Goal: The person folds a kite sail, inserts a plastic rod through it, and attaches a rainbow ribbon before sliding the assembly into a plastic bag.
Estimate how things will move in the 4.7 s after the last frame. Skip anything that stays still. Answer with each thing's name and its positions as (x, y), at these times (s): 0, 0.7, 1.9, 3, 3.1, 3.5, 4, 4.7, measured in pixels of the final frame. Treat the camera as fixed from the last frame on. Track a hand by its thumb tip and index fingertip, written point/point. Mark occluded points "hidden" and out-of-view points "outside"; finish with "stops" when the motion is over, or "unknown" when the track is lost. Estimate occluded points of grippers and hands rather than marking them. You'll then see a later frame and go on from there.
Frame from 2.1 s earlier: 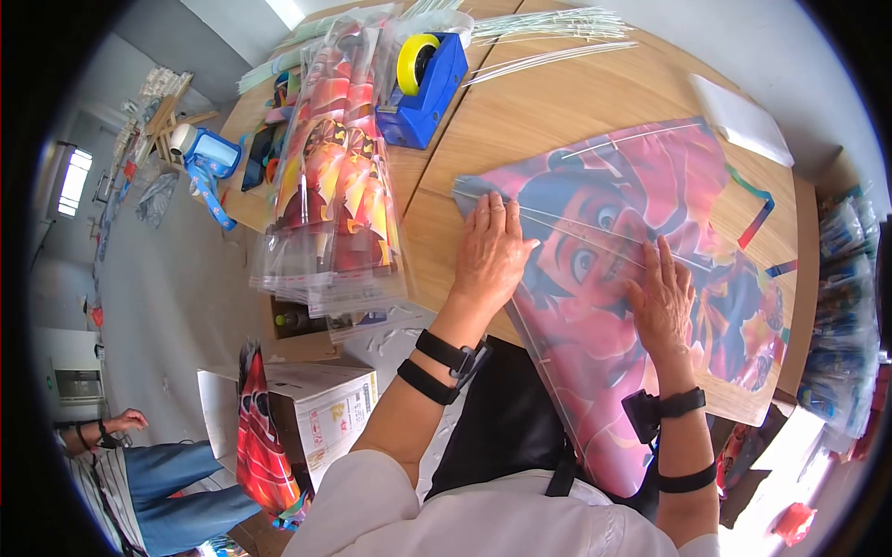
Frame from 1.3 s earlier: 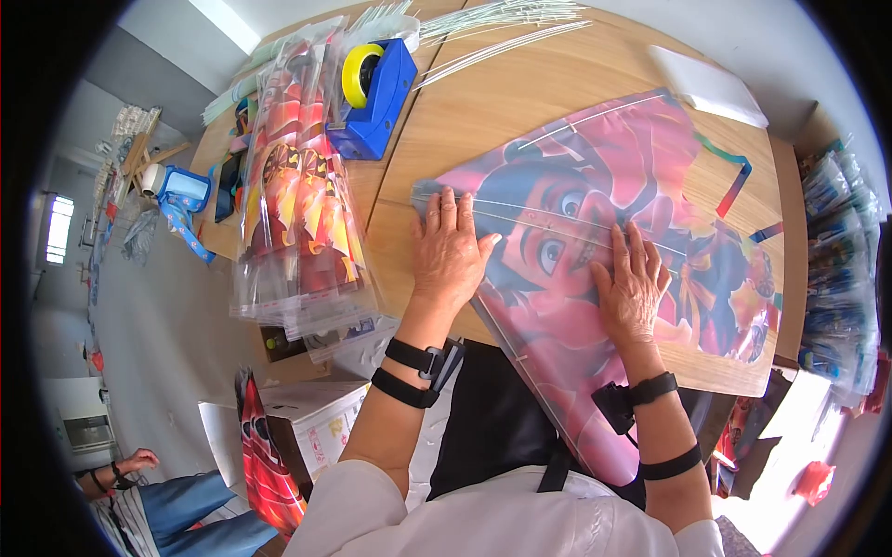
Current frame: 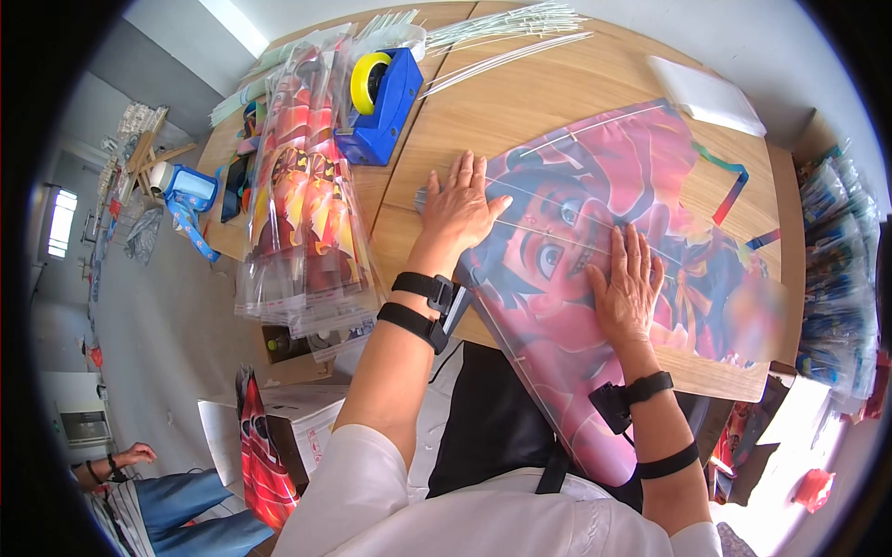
left hand: (507, 197)/(478, 158) (477, 177)/(474, 143) (529, 191)/(526, 187) (505, 205)/(512, 200) (505, 206)/(511, 202) (505, 209)/(512, 205) (479, 176)/(483, 175) (346, 118)/(341, 117)

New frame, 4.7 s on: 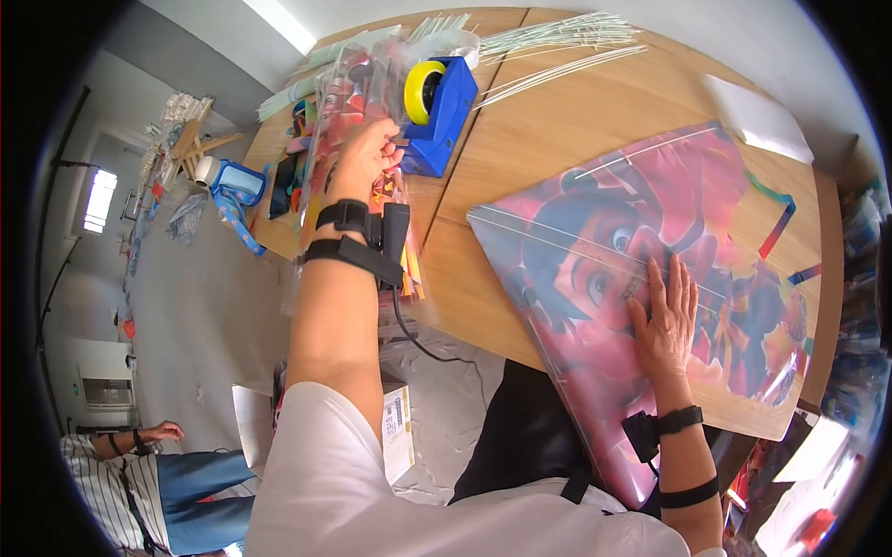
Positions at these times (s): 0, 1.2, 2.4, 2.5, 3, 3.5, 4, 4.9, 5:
left hand: (400, 128)/(395, 126) (397, 145)/(395, 148) (528, 247)/(536, 232) (549, 232)/(545, 228) (570, 239)/(567, 241) (581, 236)/(580, 236) (589, 238)/(587, 236) (582, 247)/(563, 228) (575, 240)/(554, 229)
right hand: (636, 301)/(657, 262) (634, 301)/(654, 260) (630, 301)/(651, 261) (631, 302)/(651, 261) (630, 301)/(652, 260) (614, 300)/(643, 254) unknown

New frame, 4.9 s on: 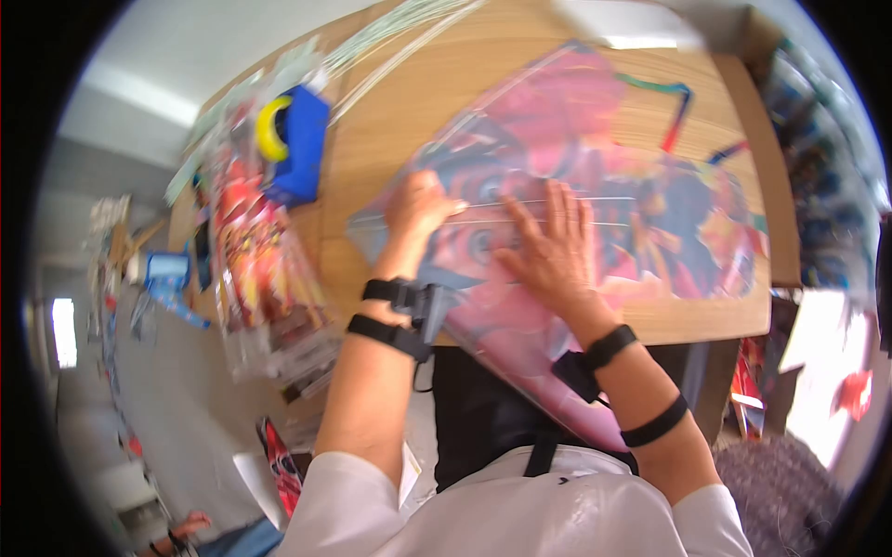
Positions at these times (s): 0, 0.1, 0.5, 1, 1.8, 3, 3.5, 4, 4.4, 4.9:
wide rainbow ribbon: hidden hidden (776, 240) (773, 243) (787, 229) (749, 232) (723, 226) (593, 219) (582, 219) (578, 224)
left hand: (461, 212)/(436, 202) (456, 208)/(433, 206) (485, 209)/(465, 196) (682, 280)/(705, 229) (738, 242)/(744, 215) (715, 206)/(714, 167) (627, 207)/(654, 159) (419, 222)/(425, 205) (406, 230)/(410, 222) (404, 229)/(412, 221)
right hand: (504, 249)/(512, 195) (504, 251)/(514, 195) (652, 270)/(673, 234) (768, 254)/(762, 254) (799, 224)/(794, 226) (751, 255)/(765, 238) (723, 246)/(751, 227) (718, 245)/(737, 223) (715, 245)/(736, 222) (518, 270)/(532, 217)

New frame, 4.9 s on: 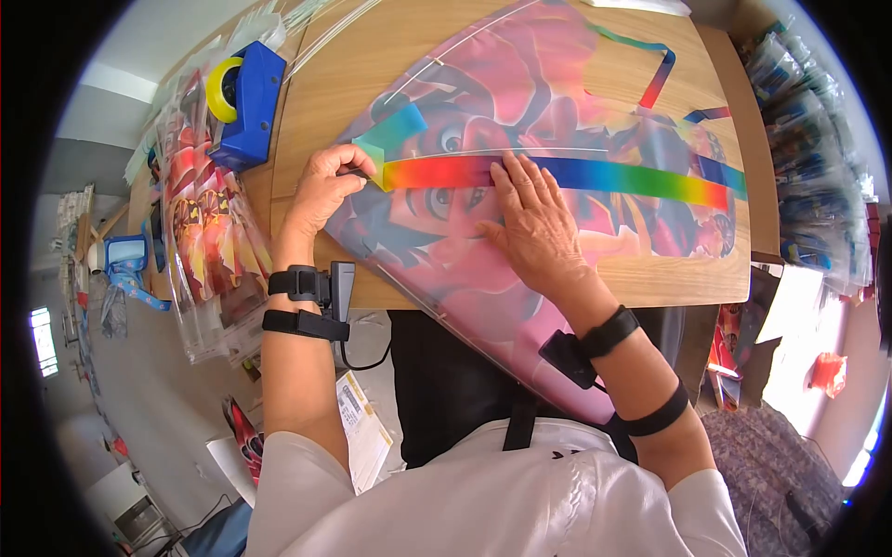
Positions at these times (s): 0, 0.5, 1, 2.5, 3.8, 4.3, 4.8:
wide rainbow ribbon: (551, 173) (578, 172) (581, 173) (613, 175) (629, 181) (609, 177) (637, 184)
left hand: (357, 185)/(366, 176) (563, 104)/(590, 75) (457, 154)/(449, 131) (481, 222)/(488, 153) (477, 221)/(513, 166) (485, 215)/(506, 172) (475, 219)/(504, 169)
right hand: (482, 226)/(498, 167) (478, 228)/(504, 167) (477, 227)/(505, 169) (525, 171)/(546, 129) (684, 197)/(691, 183) (611, 229)/(629, 178) (542, 226)/(546, 174)

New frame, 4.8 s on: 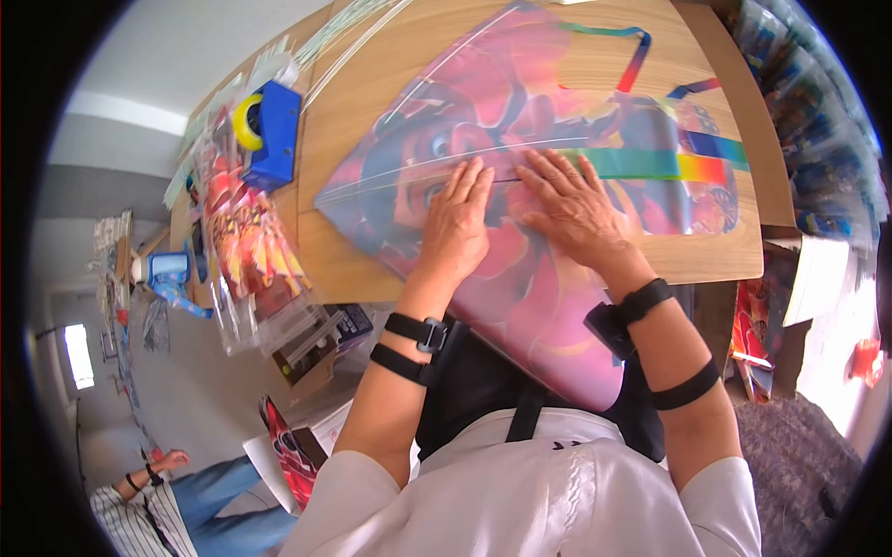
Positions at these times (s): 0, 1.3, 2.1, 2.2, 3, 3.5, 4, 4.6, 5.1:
printed red kite sail: (505, 174) (500, 190) (504, 189) (502, 186) (521, 144) (508, 138) (509, 140) (519, 132) (519, 135)
left hand: (467, 215)/(485, 166) (431, 307)/(443, 281) (409, 253)/(406, 241) (403, 236)/(400, 227) (400, 163)/(395, 161) (394, 163)/(394, 155) (394, 164)/(393, 152) (387, 157)/(388, 142) (389, 146)/(391, 135)
right hand: (526, 214)/(524, 166) (526, 222)/(519, 168) (547, 205)/(519, 175) (550, 207)/(523, 171) (583, 191)/(581, 192) (601, 199)/(605, 156) (724, 190)/(718, 157) (749, 222)/(723, 189) (727, 208)/(723, 190)

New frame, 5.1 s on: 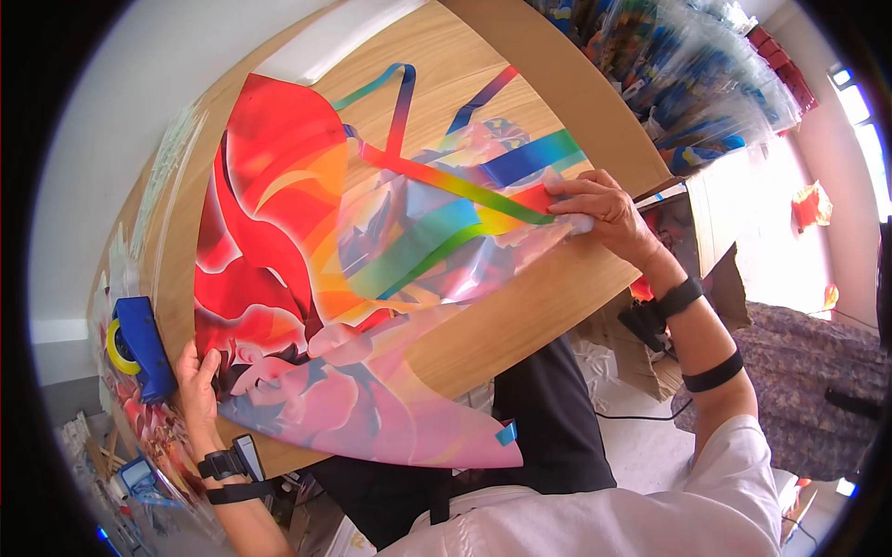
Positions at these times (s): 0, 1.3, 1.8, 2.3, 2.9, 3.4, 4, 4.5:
printed red kite sail: (314, 272) (332, 276) (317, 230) (315, 208) (374, 238) (333, 210) (329, 248) (326, 274)
second wide rainbow ribbon: (530, 157) (530, 157) (530, 157) (530, 157) (530, 157) (545, 154) (558, 80) (494, 135)
left hand: (214, 350)/(213, 334) (214, 307)/(198, 282) (533, 146)/(528, 132) (552, 144)/(542, 137) (466, 182)/(447, 171) (509, 155)/(508, 148) (560, 57)/(556, 43) (220, 252)/(221, 252)
right hand: (567, 226)/(553, 209) (554, 196)/(567, 191) (555, 200)/(570, 195) stops

